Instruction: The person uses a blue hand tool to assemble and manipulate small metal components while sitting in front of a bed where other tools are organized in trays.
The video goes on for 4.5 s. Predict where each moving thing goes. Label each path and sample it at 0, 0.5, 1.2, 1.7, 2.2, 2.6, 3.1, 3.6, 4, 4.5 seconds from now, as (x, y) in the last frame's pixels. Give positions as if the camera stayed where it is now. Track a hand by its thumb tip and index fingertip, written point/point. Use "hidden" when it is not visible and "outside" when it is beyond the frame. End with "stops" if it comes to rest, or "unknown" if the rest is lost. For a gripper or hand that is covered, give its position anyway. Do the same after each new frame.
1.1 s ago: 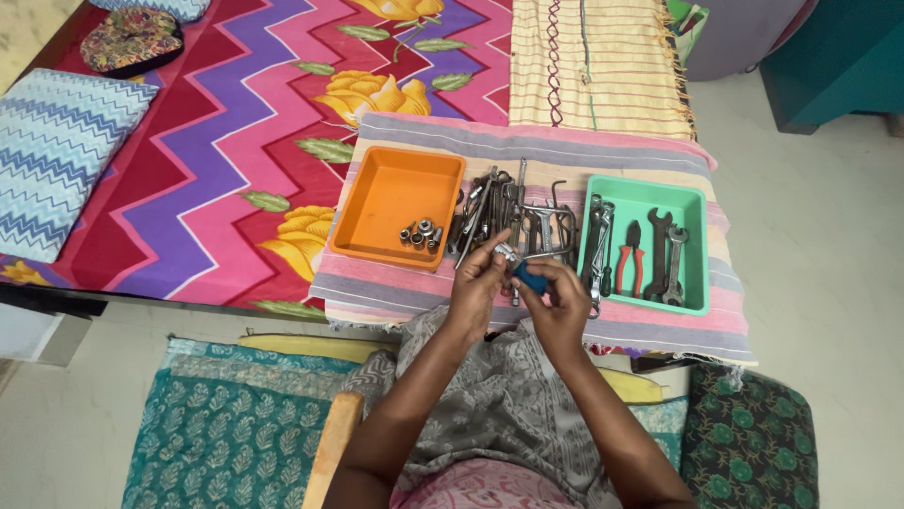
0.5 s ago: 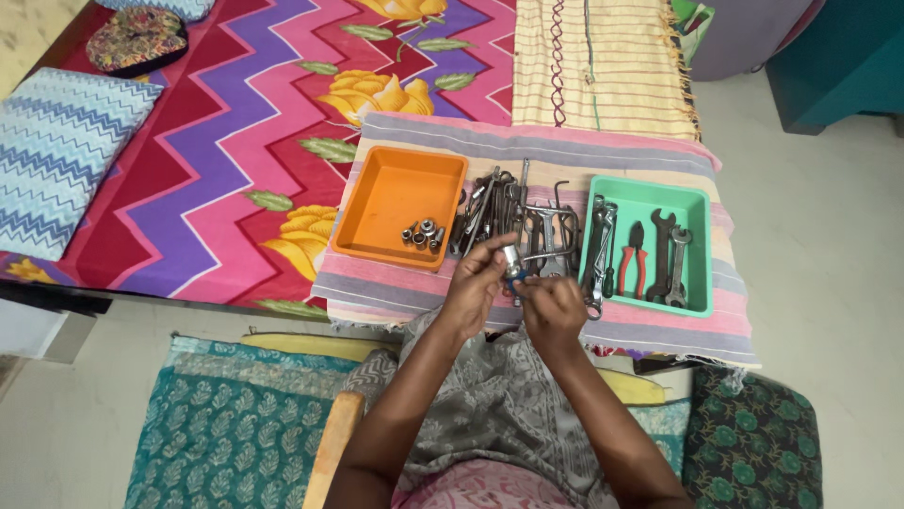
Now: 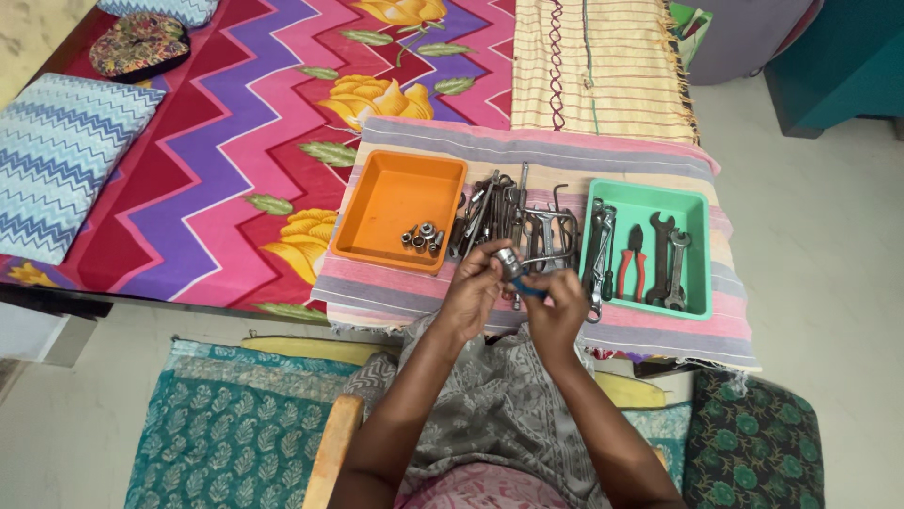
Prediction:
right hand: (520, 286)/(532, 289) (522, 281)/(536, 283) (528, 282)/(533, 284) (521, 285)/(529, 282) (522, 279)/(528, 270) (524, 286)/(530, 277) (524, 278)/(540, 277) (529, 280)/(542, 278) (529, 282)/(538, 280) (526, 280)/(533, 275)

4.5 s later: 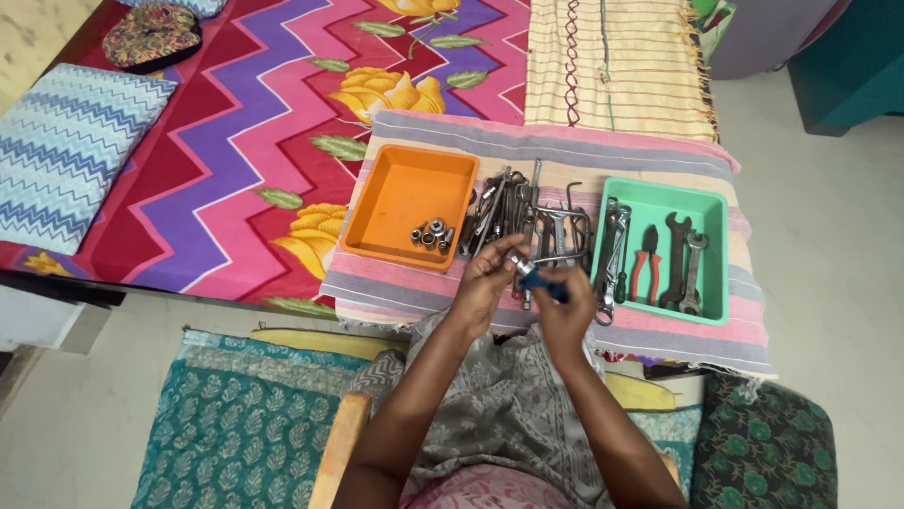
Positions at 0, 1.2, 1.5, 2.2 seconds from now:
silver metal socket: (518, 263) (417, 228) (419, 215) (419, 215)
small blue cloth: (544, 284) (545, 260) (564, 261) (585, 258)
left hand: (515, 262)/(520, 236) (424, 234)/(420, 227) (457, 222)/(458, 218) (488, 256)/(490, 252)
right hand: (536, 282)/(543, 277) (554, 261)/(561, 261) (573, 261)/(577, 259) (594, 259)/(597, 253)

